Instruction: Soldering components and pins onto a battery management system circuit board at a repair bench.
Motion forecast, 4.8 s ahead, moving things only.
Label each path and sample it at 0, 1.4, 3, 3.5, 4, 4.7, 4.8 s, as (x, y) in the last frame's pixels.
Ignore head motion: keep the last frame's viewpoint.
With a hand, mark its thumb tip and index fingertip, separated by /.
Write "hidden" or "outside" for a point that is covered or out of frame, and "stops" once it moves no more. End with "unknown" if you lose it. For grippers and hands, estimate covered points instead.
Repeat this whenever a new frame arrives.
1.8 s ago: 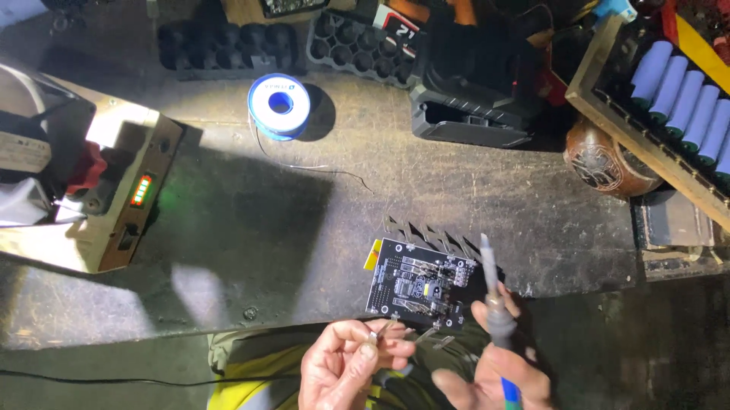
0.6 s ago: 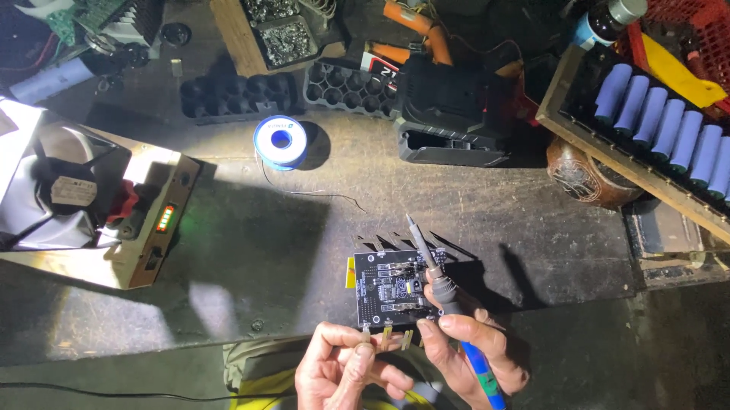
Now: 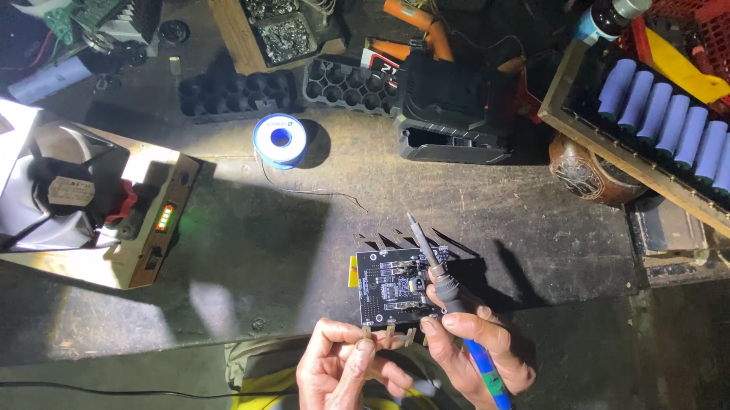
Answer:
blue-handled soldering iron: (452, 298) (451, 296) (439, 405) (435, 401) stops
left hand: (368, 341)/(363, 345) (369, 336)/(367, 333) (371, 334)/(370, 330) (369, 333)/(369, 331) (371, 334)/(370, 329) (370, 333)/(373, 336) (370, 333)/(372, 335)
right hand: (436, 307)/(427, 316) (431, 320)/(434, 322) (460, 406)/outside (459, 397)/(454, 395) (461, 401)/outside (473, 383)/(460, 403) (449, 409)/(434, 405)

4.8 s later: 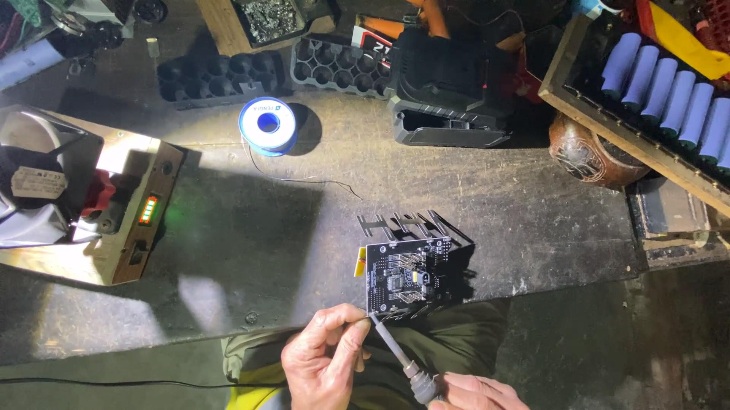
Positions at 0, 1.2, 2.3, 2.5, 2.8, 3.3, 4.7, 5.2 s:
blue-handled soldering iron: (425, 391) (427, 387) (443, 394) (442, 392) (447, 386) (458, 384) (440, 391) (440, 389)
left hand: (363, 323)/(365, 325) (364, 323)/(364, 323) (360, 333)/(360, 326) (352, 337)/(355, 325) (360, 334)/(361, 329) (366, 334)/(366, 327) stops
right hand: (444, 396)/(429, 392) (461, 400)/(440, 394) outside (454, 405)/(476, 400) (457, 385)/(432, 378) (476, 377)/(475, 380) (423, 394)/(474, 397) (430, 393)/(469, 393)

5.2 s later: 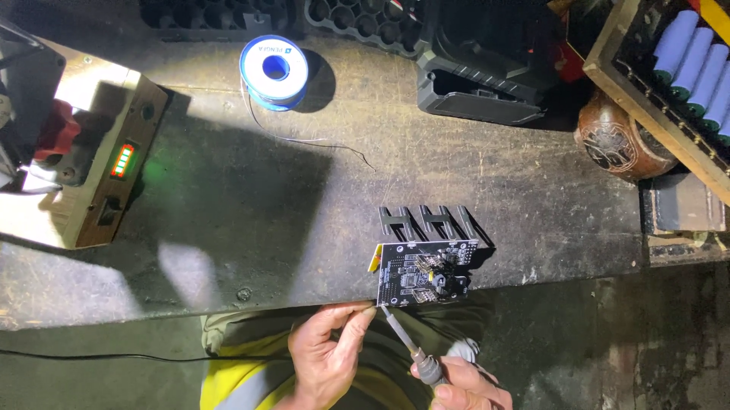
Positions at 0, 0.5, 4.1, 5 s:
right hand: (422, 377)/(462, 378) outside/(424, 393) (457, 388)/(434, 376) (458, 389)/(434, 377)

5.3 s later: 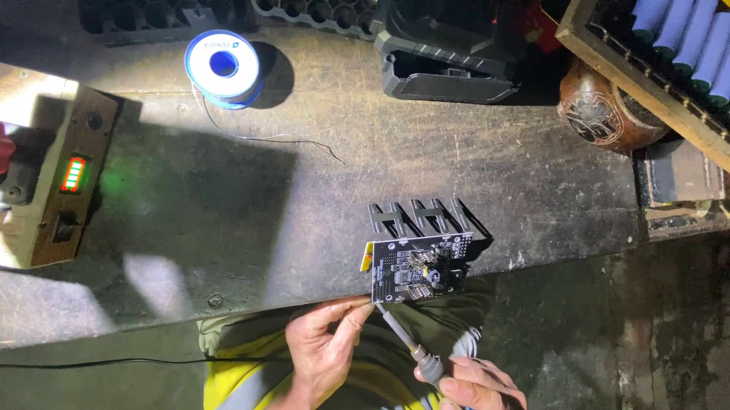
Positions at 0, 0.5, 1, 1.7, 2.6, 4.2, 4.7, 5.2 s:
blue-handled soldering iron: (433, 371) (430, 370) (482, 388) (528, 325) (499, 308) (426, 281) (506, 179) (458, 186)
black circuit board with nickel strips: (420, 269) (420, 268) (420, 269) (419, 268) (416, 267) (384, 185) (381, 178) (375, 180)
small metal tab: hidden hidden hidden hidden hidden (317, 171) (306, 165) (300, 164)
left hand: (367, 307)/(368, 298) (369, 307)/(370, 297) (369, 306)/(369, 298) (368, 306)/(367, 296) (369, 304)/(366, 292) (310, 187)/(316, 180) (304, 186)/(295, 167) (292, 181)/(292, 170)
right hand: (453, 382)/(431, 365) (447, 389)/(433, 366) (492, 373)/(485, 374) (466, 367)/(528, 347) (437, 345)/(498, 325) (425, 314)/(413, 258) (424, 241)/(489, 184) (390, 247)/(445, 186)

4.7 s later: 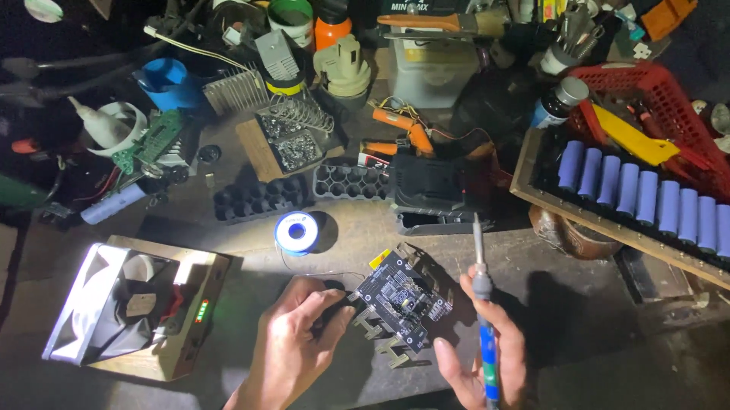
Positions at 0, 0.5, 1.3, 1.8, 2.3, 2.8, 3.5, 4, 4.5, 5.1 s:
blue-handled soldering iron: (484, 298) (459, 301) (453, 304) (456, 337) (494, 363) (466, 340) (450, 321) (439, 333) (436, 333) (431, 336)
black circuit board with nickel strips: (403, 300) (400, 301) (402, 301) (403, 315) stops
solder wire strand: (319, 274) (319, 274) (319, 274) (319, 274) (339, 269) (339, 277) (341, 288) stops
left hand: (351, 310)/(345, 297) (343, 306)/(342, 299) (348, 315)/(343, 293) (345, 314)/(354, 304) (324, 275)/(329, 272) (324, 287)/(327, 280) (324, 291)/(316, 296) (322, 291)/(319, 296) (318, 287)/(312, 297) (314, 287)/(313, 297)
right hand: (436, 346)/(473, 303) (416, 352)/(449, 302) (412, 347)/(442, 309) (417, 364)/(449, 344) (496, 362)/(474, 359) (490, 359)/(474, 327) (461, 325)/(455, 309) (445, 345)/(444, 320) (439, 345)/(444, 320) (433, 346)/(439, 322)

